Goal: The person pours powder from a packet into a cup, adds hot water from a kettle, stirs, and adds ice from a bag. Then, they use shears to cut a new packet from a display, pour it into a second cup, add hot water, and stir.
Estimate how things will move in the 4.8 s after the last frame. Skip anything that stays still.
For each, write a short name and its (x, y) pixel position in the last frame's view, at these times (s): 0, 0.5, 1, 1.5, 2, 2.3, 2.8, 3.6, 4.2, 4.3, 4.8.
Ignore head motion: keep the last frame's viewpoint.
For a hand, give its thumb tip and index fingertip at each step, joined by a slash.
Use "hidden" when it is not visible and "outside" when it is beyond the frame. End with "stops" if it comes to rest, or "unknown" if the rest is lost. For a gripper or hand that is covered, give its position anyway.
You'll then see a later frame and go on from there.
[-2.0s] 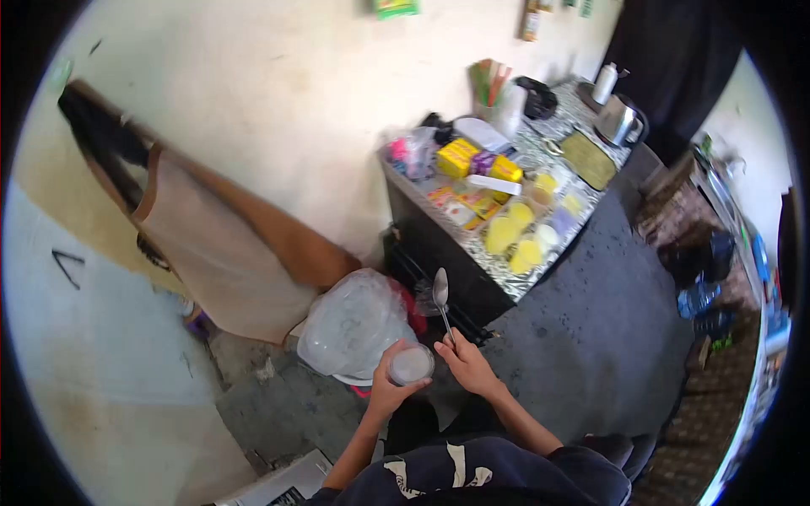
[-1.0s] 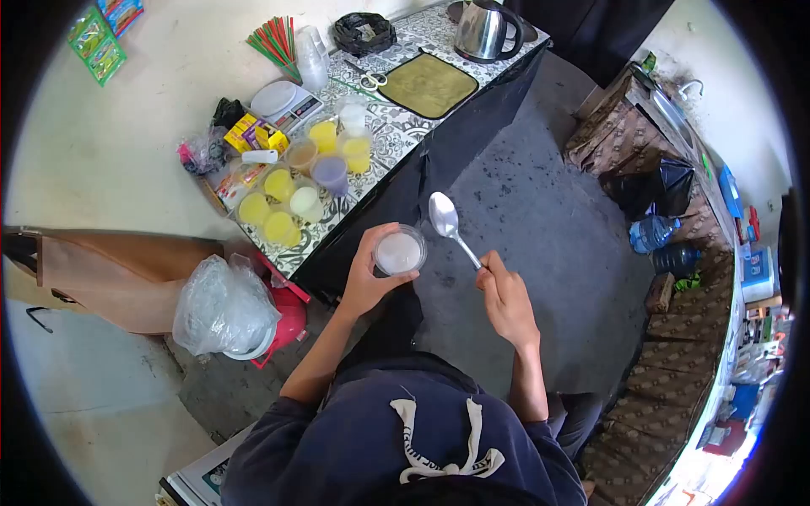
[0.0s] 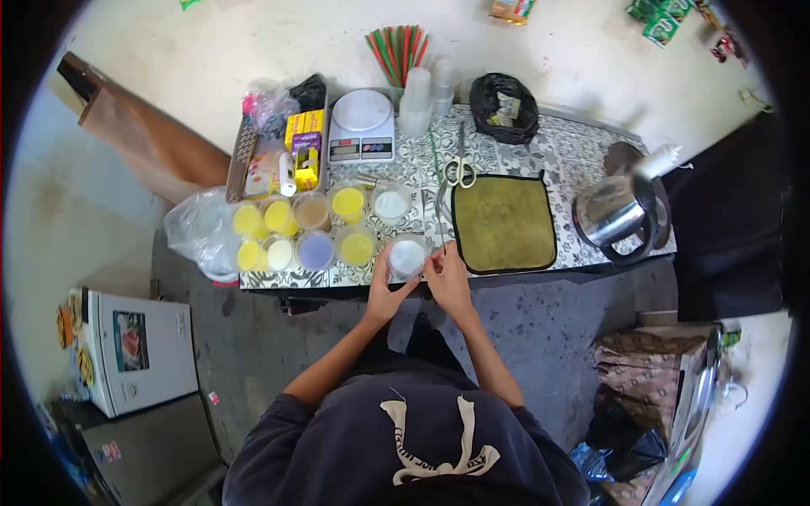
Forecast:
metal spoon: (440, 223) (425, 213) (431, 220) (514, 243) (539, 222) (546, 207) (548, 228) stops
clear plastic cup: hidden hidden hidden hidden (421, 78) (421, 78) (423, 81) (480, 55) (504, 198) stops
right hand: (427, 258)/(438, 256) (415, 250)/(425, 245) (431, 249)/(432, 257) (516, 264)/(517, 252) (537, 242)/(546, 232) (540, 221)/(554, 200) (427, 87)/(433, 57) (488, 59)/(490, 36) (522, 211)/(519, 193) (522, 213)/(517, 195) (529, 195)/(520, 185)

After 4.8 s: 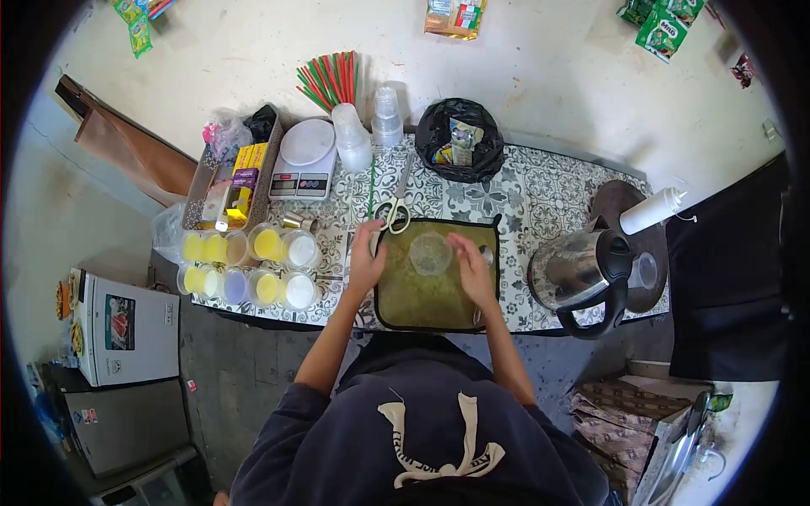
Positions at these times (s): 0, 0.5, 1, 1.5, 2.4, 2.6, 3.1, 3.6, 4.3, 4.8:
white-handled scissors: (396, 204) (397, 200) (389, 194) (392, 191) (236, 279) (230, 236) outside hidden hidden hidden
left hand: (388, 249)/(384, 223) (408, 219)/(385, 198) (391, 217)/(380, 196) (398, 222)/(380, 190) (222, 313)/(221, 272) (157, 273)/(151, 242) unknown
right hand: (460, 250)/(452, 237) (448, 208)/(440, 202) (464, 213)/(464, 197) (436, 223)/(435, 189) (238, 316)/(245, 298) (216, 277)/(223, 260) outside unknown

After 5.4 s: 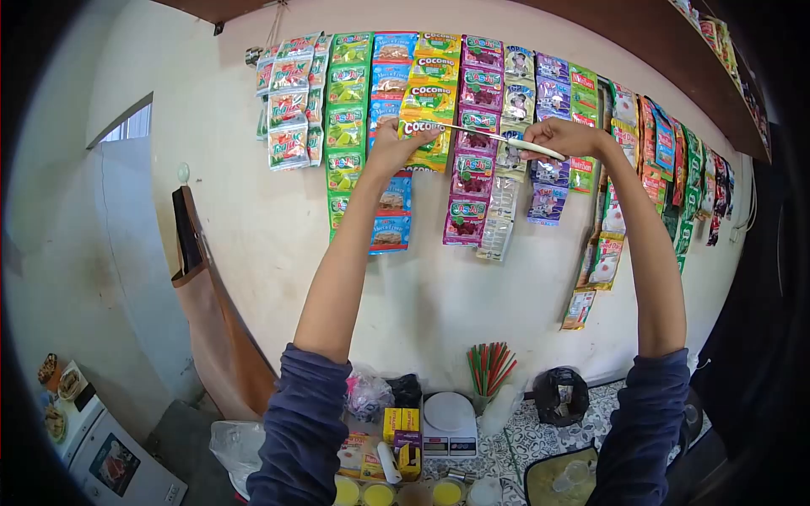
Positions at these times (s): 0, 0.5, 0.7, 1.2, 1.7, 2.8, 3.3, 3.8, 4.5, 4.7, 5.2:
white-handled scissors: (509, 140) (499, 137) (495, 134) (493, 132) (489, 133) (479, 129) (469, 127) (460, 127) (452, 127) (465, 118) (537, 344)
yellow Cocorio packet: (427, 144) (426, 145) (424, 142) (427, 143) (425, 144) (428, 145) (430, 146) (433, 150) (437, 152) (431, 167) (412, 332)
left hand: (441, 133)/(422, 125) (440, 134)/(427, 126) (438, 129)/(422, 123) (442, 132)/(426, 124) (439, 132)/(424, 123) (445, 134)/(432, 122) (447, 136)/(438, 128) (452, 140)/(442, 128) (455, 143)/(446, 132) (449, 159)/(439, 149) (419, 325)/(406, 284)
right hand: (522, 158)/(532, 161) (515, 153)/(522, 162) (509, 149)/(518, 155) (500, 144)/(505, 156) (498, 145)/(512, 158) (488, 142)/(511, 156) (477, 139)/(502, 153) (467, 139)/(501, 151) (456, 139)/(488, 149) (469, 133)/(488, 146) (540, 369)/(536, 358)

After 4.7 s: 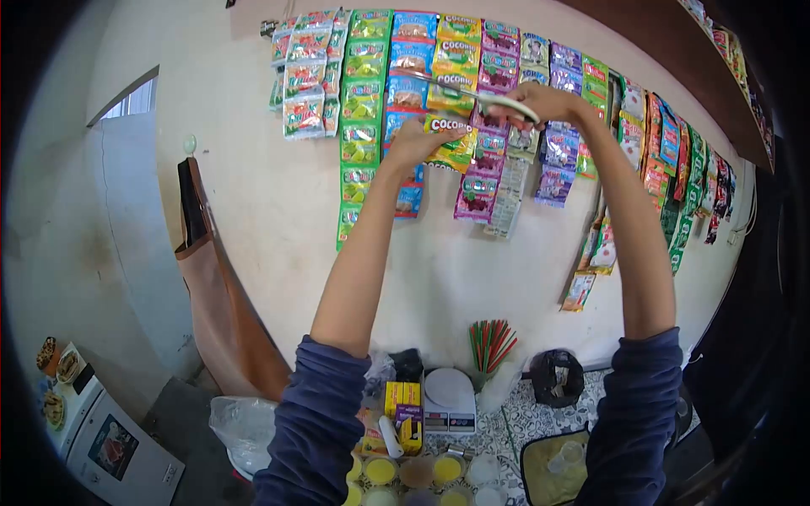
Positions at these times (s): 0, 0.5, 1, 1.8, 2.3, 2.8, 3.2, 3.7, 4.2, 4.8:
white-handled scissors: (483, 97) (545, 317) (516, 448) (504, 457) stops
yellow Cocorio packet: (449, 142) (428, 300) (411, 451) (499, 473) (605, 488) (614, 486) (612, 462) (596, 438) (587, 439) (585, 439)
left hand: (468, 134)/(457, 125) (437, 292)/(424, 253) (414, 453)/(409, 444) (498, 473)/(498, 467) (611, 485)/(607, 483) (619, 482)/(614, 483) (612, 461)/(609, 453) (595, 443)/(590, 439) (584, 443)/(582, 436) (583, 442)/(581, 437)
right hand: (488, 112)/(505, 126) (547, 342)/(543, 331) (520, 457)/(526, 454) (509, 464)/(518, 463) (607, 495)/(604, 481) (612, 487)/(609, 483) (605, 469)/(602, 464) (594, 446)/(590, 443) (586, 445)/(584, 440) (584, 448)/(583, 442)

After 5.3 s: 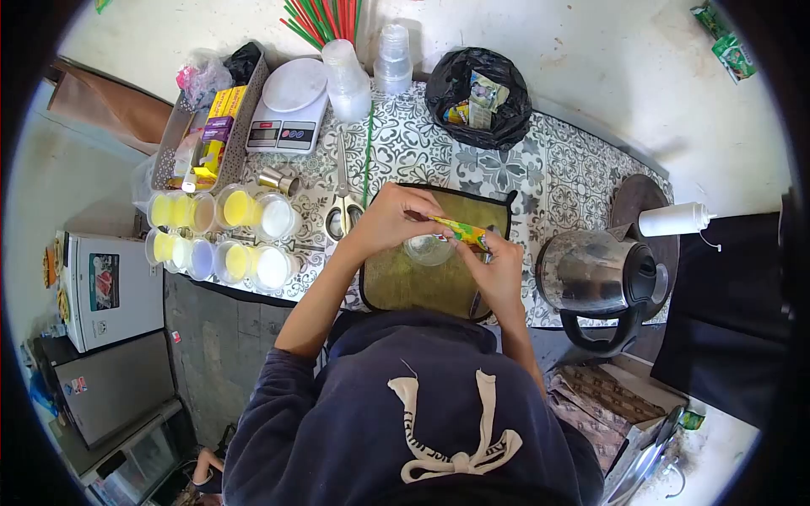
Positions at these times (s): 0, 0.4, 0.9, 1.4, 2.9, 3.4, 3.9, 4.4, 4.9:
yellow Cocorio packet: (461, 233) (464, 237) (460, 243) (452, 238) (463, 237) (459, 244) (447, 243) (451, 242) (456, 243)

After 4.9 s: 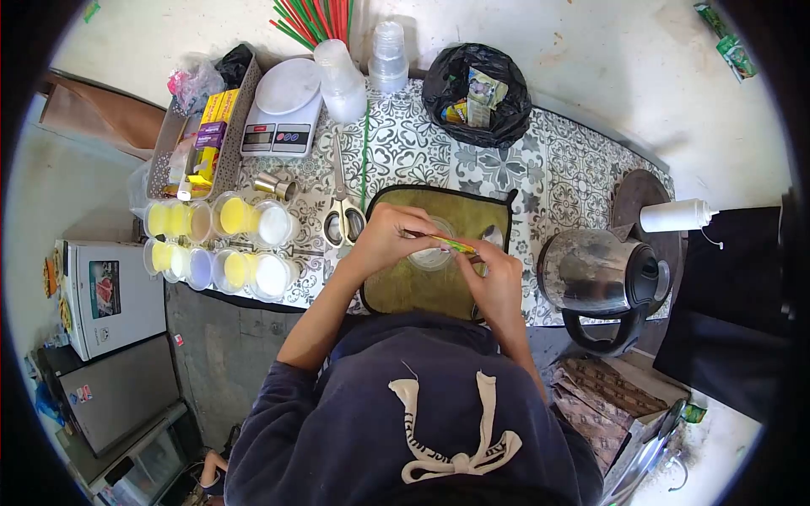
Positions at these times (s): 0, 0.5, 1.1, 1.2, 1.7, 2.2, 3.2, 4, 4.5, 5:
yellow Cocorio packet: (457, 247) (486, 219) (450, 200) (444, 197) (418, 184) stops
steel electric kettle: (599, 280) (599, 280) (599, 280) (599, 280) (598, 280) (588, 282) (513, 256) stops
left hand: (438, 245)/(443, 234) (468, 224)/(475, 210) (424, 178)/(431, 170) (418, 184)/(423, 177) (403, 211)/(420, 184) (440, 278)/(426, 202) (447, 263)/(439, 230) stops
right hand: (459, 255)/(460, 241) (470, 232)/(470, 221) (582, 300)/(607, 286) (631, 340)/(655, 343) (619, 325)/(615, 329) (634, 327)/(654, 317) (532, 300)/(576, 269) (528, 293)/(572, 263) (529, 289)/(573, 261) (537, 290)/(579, 255)

